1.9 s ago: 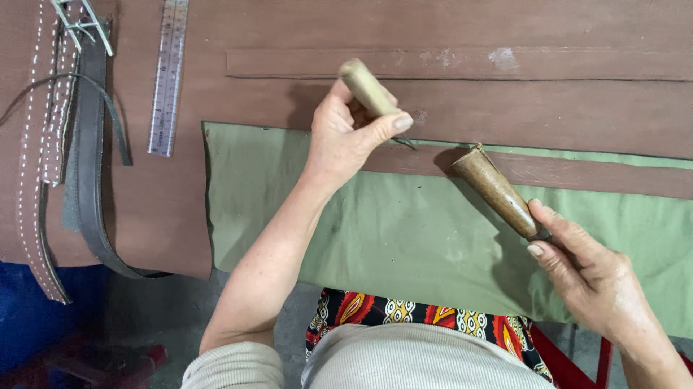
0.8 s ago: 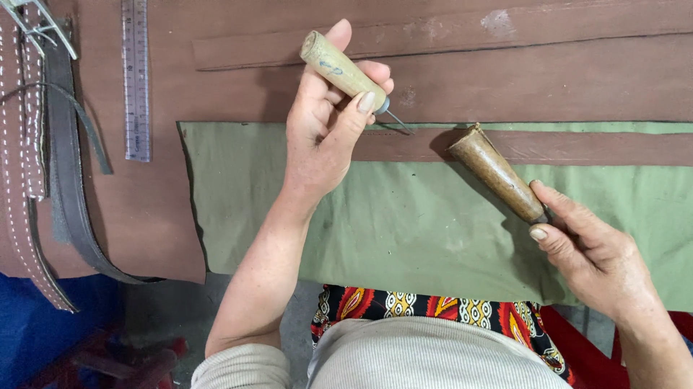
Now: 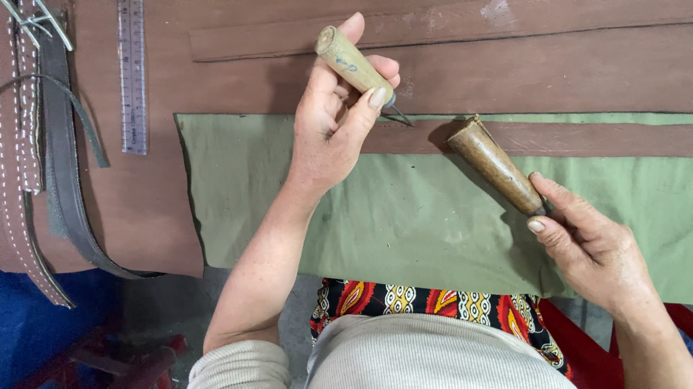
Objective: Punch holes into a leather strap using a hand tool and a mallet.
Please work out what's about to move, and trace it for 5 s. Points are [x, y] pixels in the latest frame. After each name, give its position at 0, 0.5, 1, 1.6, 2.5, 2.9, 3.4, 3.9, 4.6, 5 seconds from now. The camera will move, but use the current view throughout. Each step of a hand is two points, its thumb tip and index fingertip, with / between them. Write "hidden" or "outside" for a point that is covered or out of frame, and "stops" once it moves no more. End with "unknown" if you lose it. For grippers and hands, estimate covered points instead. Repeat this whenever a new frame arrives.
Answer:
wooden-handled awl: [364, 76] [417, 100] [425, 110] [429, 93] [387, 105] [337, 86] [327, 82] [342, 93] [346, 91] [337, 80]
wooden mallet: [506, 175] [552, 137] [426, 40] [398, 127] [542, 117] [522, 175] [516, 174] [476, 187] [458, 192] [441, 187]
left hand: [379, 92]/[357, 25] [418, 123]/[426, 80] [426, 128]/[413, 118] [407, 129]/[407, 108] [408, 130]/[396, 105] [373, 89]/[344, 80] [338, 74]/[323, 70] [362, 112]/[352, 69] [363, 103]/[350, 68] [345, 79]/[338, 42]
right hand: [539, 228]/[541, 183] [583, 213]/[604, 151] [574, 140]/[562, 35] [492, 182]/[473, 98] [584, 194]/[602, 120] [554, 230]/[562, 180] [550, 227]/[553, 179] [515, 240]/[515, 191] [494, 242]/[494, 194] [478, 239]/[476, 187]

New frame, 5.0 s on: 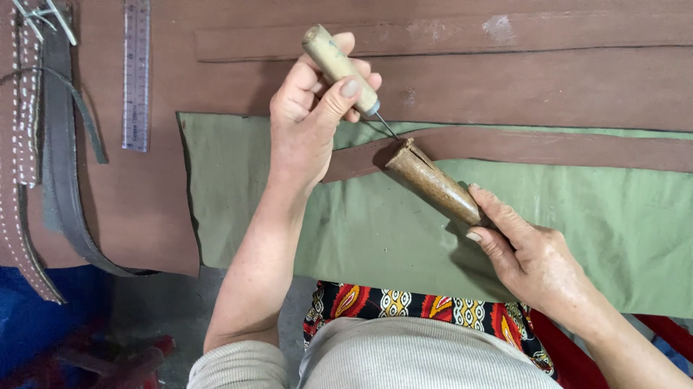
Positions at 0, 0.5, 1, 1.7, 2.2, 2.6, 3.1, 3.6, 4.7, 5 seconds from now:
wooden-handled awl: [350, 81] [353, 87] [351, 86] [335, 81] [413, 116] [376, 213] [390, 217] [315, 159] [273, 142] [304, 138]
wooden mallet: [444, 191] [456, 180] [460, 175] [460, 171] [448, 186] [447, 184] [451, 183] [451, 179] [588, 169] [585, 168]
brown leather strap: [509, 146] [516, 150] [516, 150] [515, 162] [507, 157] [507, 157] [507, 157] [506, 147] [453, 193] [453, 193]
left hand: [357, 81]/[350, 44] [374, 98]/[346, 71] [353, 89]/[348, 33] [336, 75]/[324, 39] [377, 113]/[395, 83] [352, 144]/[396, 110] [381, 242]/[396, 239] [295, 163]/[285, 150] [296, 170]/[283, 144] [328, 157]/[317, 114]
right hand: [479, 243]/[478, 192] [493, 235]/[494, 185] [492, 224]/[489, 178] [494, 226]/[500, 174] [484, 237]/[485, 184] [483, 237]/[484, 185] [486, 234]/[486, 184] [488, 230]/[489, 181] [594, 227]/[598, 174] [590, 224]/[596, 175]

